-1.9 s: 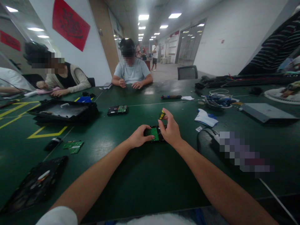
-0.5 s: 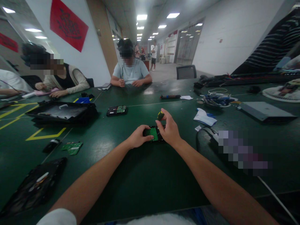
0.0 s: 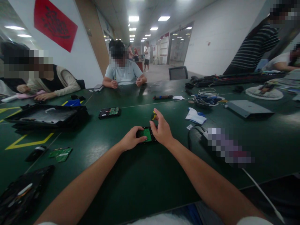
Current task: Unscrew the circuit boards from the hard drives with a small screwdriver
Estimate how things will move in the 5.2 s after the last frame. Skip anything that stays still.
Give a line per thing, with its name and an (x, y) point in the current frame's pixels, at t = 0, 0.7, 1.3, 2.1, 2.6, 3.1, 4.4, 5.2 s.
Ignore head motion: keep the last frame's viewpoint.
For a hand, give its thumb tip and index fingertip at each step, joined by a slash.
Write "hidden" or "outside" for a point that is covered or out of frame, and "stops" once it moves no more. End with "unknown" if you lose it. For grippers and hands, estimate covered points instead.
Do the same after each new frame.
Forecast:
right hand: (152, 122)/(154, 109) (151, 116)/(147, 111) (153, 114)/(149, 113) (147, 112)/(146, 114) (149, 110)/(147, 113) (147, 109)/(146, 112) (148, 106)/(146, 110) (147, 115)/(147, 110)

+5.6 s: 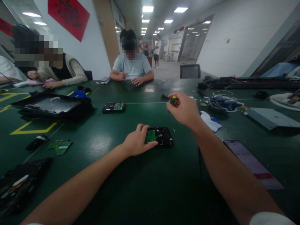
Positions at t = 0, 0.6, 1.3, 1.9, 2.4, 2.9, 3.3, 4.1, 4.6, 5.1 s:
small yellow and black screwdriver: (174, 102) (174, 119) (177, 124) (177, 124) (177, 123) (176, 123) (178, 123) (176, 123) (177, 123) (178, 121)
left hand: (156, 142)/(149, 126) (160, 147)/(155, 130) (160, 146)/(163, 140) (161, 148)/(163, 142) (165, 151)/(162, 145) (162, 150)/(160, 147) (157, 147)/(158, 140) (158, 147)/(159, 139) (158, 147)/(160, 138) (154, 138)/(154, 131)
right hand: (168, 104)/(168, 98) (173, 124)/(172, 123) (177, 132)/(176, 130) (177, 131)/(175, 131) (176, 130)/(175, 130) (177, 130)/(175, 130) (178, 129)/(176, 130) (175, 130)/(175, 130) (178, 129)/(176, 130) (178, 127)/(177, 127)

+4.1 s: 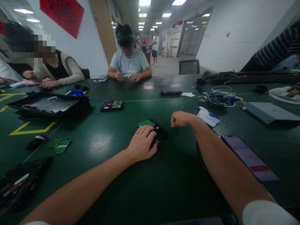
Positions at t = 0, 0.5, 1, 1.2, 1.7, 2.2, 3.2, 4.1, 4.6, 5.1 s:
black hard drive with green circuit board: (152, 130) (152, 130) (152, 131) (152, 131) (152, 131) (153, 131) (153, 136) stops
small yellow and black screwdriver: (174, 120) (176, 120) (176, 117) (176, 118) (176, 120) (175, 118) (163, 120) (160, 120) stops
left hand: (156, 144)/(157, 136) (156, 144)/(158, 135) (152, 135)/(152, 128) (152, 136)/(152, 130) (152, 133)/(143, 122) (151, 132)/(141, 122) (150, 131)/(147, 121) (149, 131)/(151, 125) stops
right hand: (174, 127)/(173, 126) (176, 126)/(175, 126) (177, 124)/(176, 123) (176, 125)/(173, 124) (176, 127)/(176, 126) (177, 125)/(176, 127) (160, 125)/(159, 125) (157, 125)/(155, 126) stops

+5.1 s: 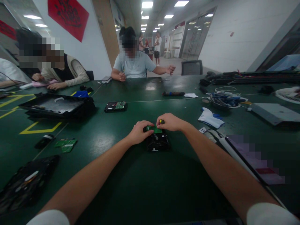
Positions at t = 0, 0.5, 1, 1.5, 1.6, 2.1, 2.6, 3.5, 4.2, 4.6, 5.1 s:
small yellow and black screwdriver: (162, 121) (159, 137) (158, 138) (158, 138) (158, 137) (168, 106) (163, 106) (161, 108) (161, 111) (162, 111) (163, 109)
right hand: (159, 126)/(157, 127) (161, 149)/(164, 144) (161, 149)/(163, 144) (161, 148)/(163, 145) (161, 147)/(163, 144) (165, 110)/(161, 105) (158, 111)/(157, 102) (158, 113)/(155, 105) (160, 115)/(153, 111) (162, 115)/(156, 110) (161, 114)/(158, 106)

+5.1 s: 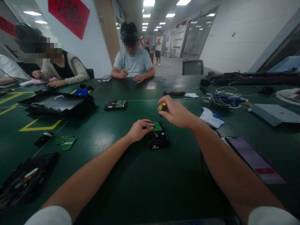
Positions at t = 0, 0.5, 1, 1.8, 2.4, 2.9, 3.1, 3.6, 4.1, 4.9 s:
right hand: (162, 113)/(158, 105) (159, 107)/(153, 98) (161, 106)/(157, 101) (161, 106)/(160, 101) (160, 105)/(158, 102) (161, 106)/(158, 101) stops

